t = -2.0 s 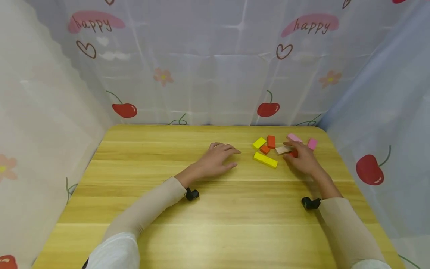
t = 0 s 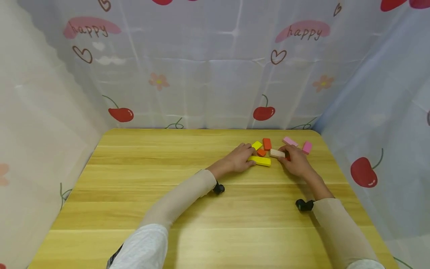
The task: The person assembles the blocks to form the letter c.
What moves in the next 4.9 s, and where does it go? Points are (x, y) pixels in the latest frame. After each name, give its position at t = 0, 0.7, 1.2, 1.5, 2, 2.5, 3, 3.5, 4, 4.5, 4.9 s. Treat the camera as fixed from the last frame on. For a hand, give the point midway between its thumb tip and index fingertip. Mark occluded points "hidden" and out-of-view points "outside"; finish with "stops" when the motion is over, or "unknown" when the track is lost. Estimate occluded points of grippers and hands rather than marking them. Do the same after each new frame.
long yellow block: (260, 161) (243, 159) (226, 157) (217, 158) (200, 157) (186, 158) (181, 158) (179, 160) (183, 162) stops
beige wooden block: (277, 154) (275, 151) (269, 150) (263, 151) (252, 149) (235, 147) (219, 151) (213, 151) (207, 148) (201, 148) (196, 147)
left hand: (258, 159) (241, 159) (224, 158) (215, 158) (198, 158) (184, 160) (178, 160) (181, 164) (187, 161) stops
right hand: (281, 154) (278, 152) (273, 150) (267, 151) (255, 150) (239, 149) (223, 152) (217, 151) (210, 148) (204, 146) (199, 146)

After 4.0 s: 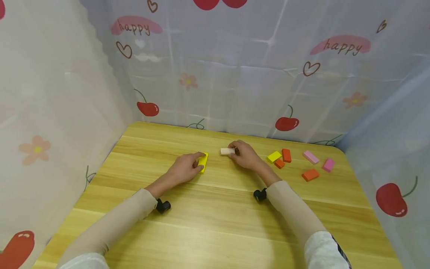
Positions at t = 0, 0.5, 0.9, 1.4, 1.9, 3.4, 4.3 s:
beige wooden block: (228, 151) (221, 150) (216, 149) (213, 148) stops
right hand: (230, 151) (224, 149) (219, 149) (216, 148) (215, 148) (265, 153) (276, 156)

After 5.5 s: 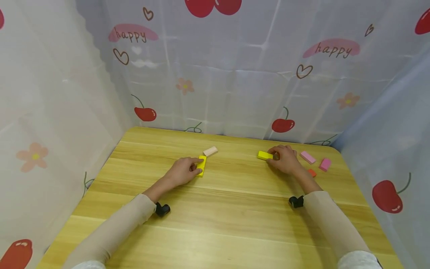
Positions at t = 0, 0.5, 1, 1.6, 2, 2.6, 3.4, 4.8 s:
short yellow block: (265, 155) (258, 155) (249, 153) (240, 151) (235, 151) (230, 150) (226, 149) (225, 148)
right hand: (269, 157) (262, 156) (254, 154) (245, 152) (240, 152) (234, 151) (230, 150) (235, 148)

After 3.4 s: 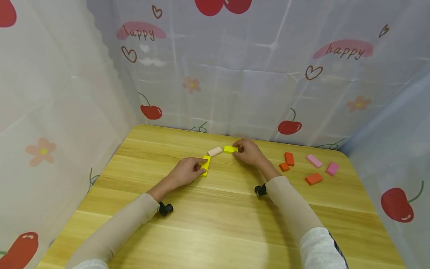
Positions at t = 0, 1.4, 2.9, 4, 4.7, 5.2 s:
right hand: (235, 150) (240, 149) (292, 158) (295, 160) (291, 156) (286, 155)

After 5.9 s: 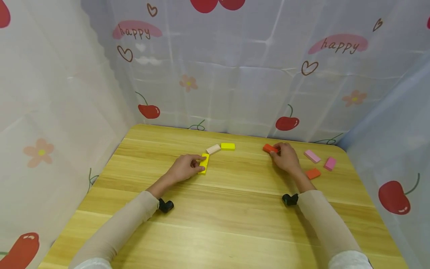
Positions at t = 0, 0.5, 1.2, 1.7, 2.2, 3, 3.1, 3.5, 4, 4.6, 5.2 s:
red-orange rectangular block: (271, 149) (262, 149) (251, 149) (245, 149) stops
right hand: (274, 150) (266, 150) (255, 149) (248, 149) (246, 150) (246, 150) (246, 149) (261, 150) (293, 155) (319, 171) (314, 175)

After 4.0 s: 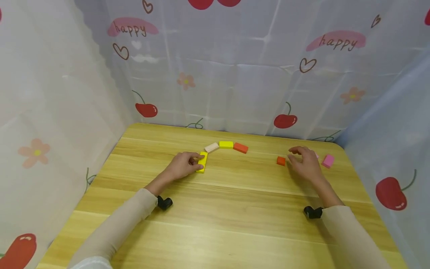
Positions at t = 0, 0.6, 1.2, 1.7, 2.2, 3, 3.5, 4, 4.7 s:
orange rectangular block: (310, 171) (311, 171) (307, 173) (305, 172) (298, 174) (284, 175) (276, 176) (265, 175) (250, 175)
right hand: (291, 153) (317, 169) (312, 173) (310, 173) (302, 175) (288, 177) (280, 177) (269, 177) (254, 176)

